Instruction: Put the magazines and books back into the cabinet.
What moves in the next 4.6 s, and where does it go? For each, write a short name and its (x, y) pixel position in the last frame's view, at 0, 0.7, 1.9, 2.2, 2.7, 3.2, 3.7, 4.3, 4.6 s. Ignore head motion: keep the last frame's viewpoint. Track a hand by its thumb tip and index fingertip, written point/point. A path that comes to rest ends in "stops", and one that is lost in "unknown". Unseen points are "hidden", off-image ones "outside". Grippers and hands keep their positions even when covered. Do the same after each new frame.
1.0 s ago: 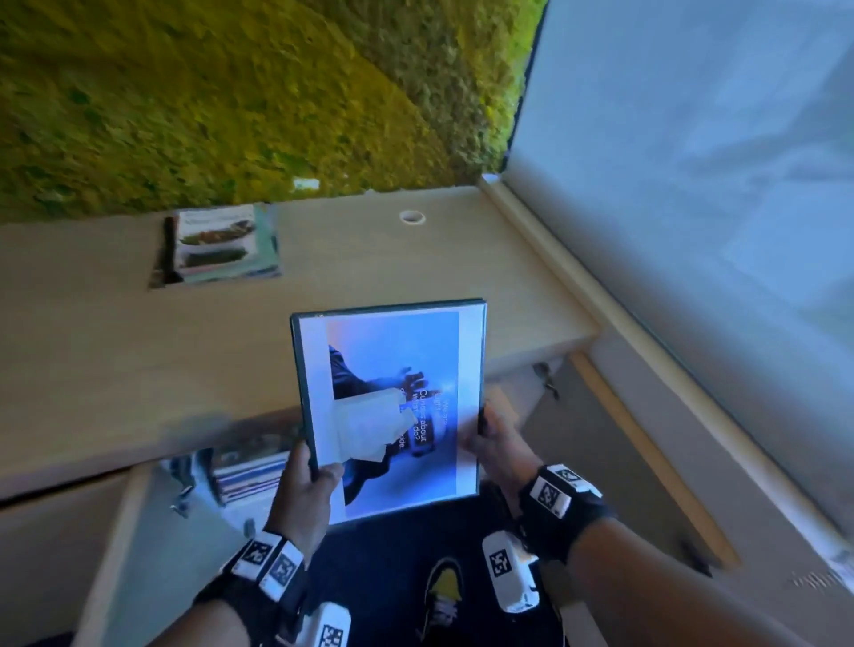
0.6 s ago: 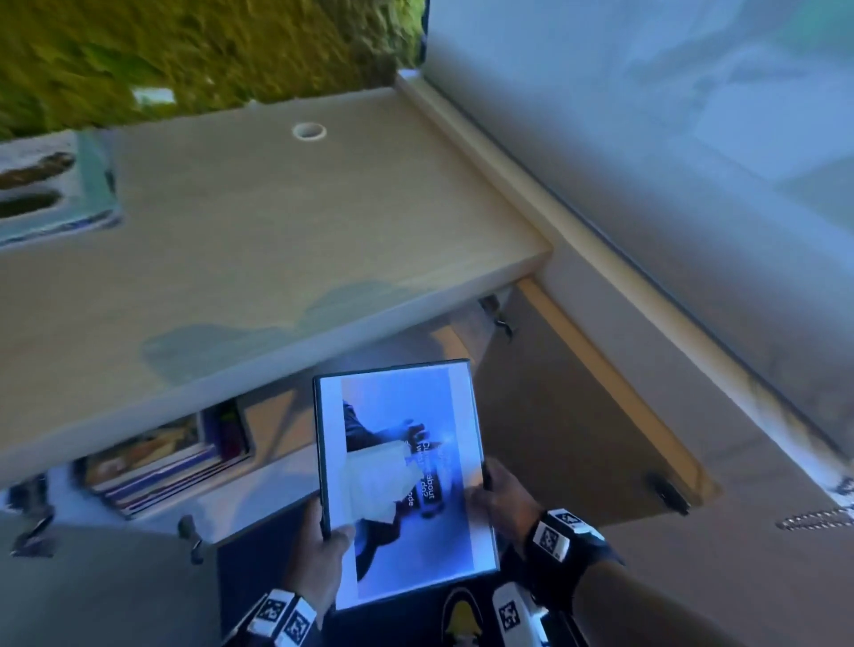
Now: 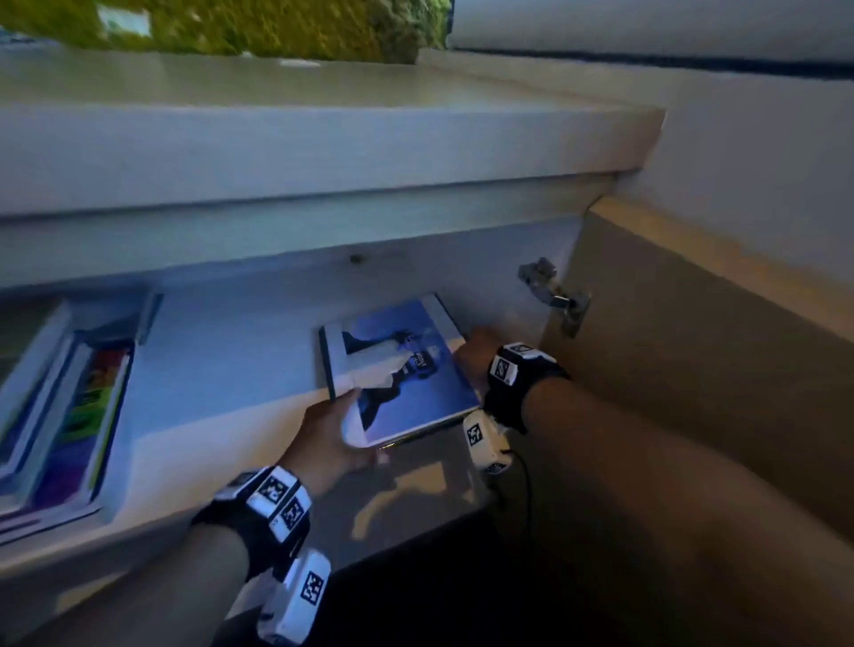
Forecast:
blue picture book with dark border: (398, 368) (408, 358) (380, 362) stops
magazine stack with Meat Dishes cookbook: (20, 40) (20, 40) (20, 40) (20, 40) outside outside outside outside outside
left hand: (383, 460)/(357, 393) (409, 425)/(382, 384) outside outside outside outside outside outside outside
right hand: (461, 351)/(466, 349) (432, 395)/(441, 364) outside outside outside/(15, 48) outside outside outside outside

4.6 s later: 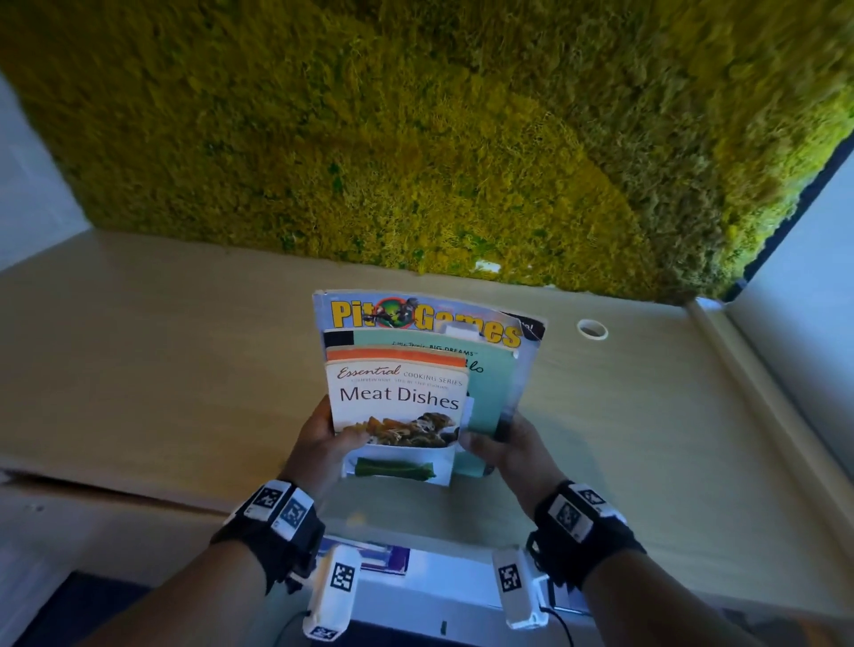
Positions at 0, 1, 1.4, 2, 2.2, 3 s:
magazine stack with Meat Dishes cookbook: (416, 395) outside (482, 635) (470, 542) (466, 543) (462, 548)
left hand: (367, 436)/(366, 396) outside (452, 632)/(440, 612) (469, 594)/(446, 531) (453, 595)/(441, 533) (447, 612)/(454, 555)
right hand: (462, 437)/(466, 424) outside (513, 642)/(518, 617) (490, 557)/(501, 533) (486, 558)/(494, 535) (491, 574)/(486, 564)

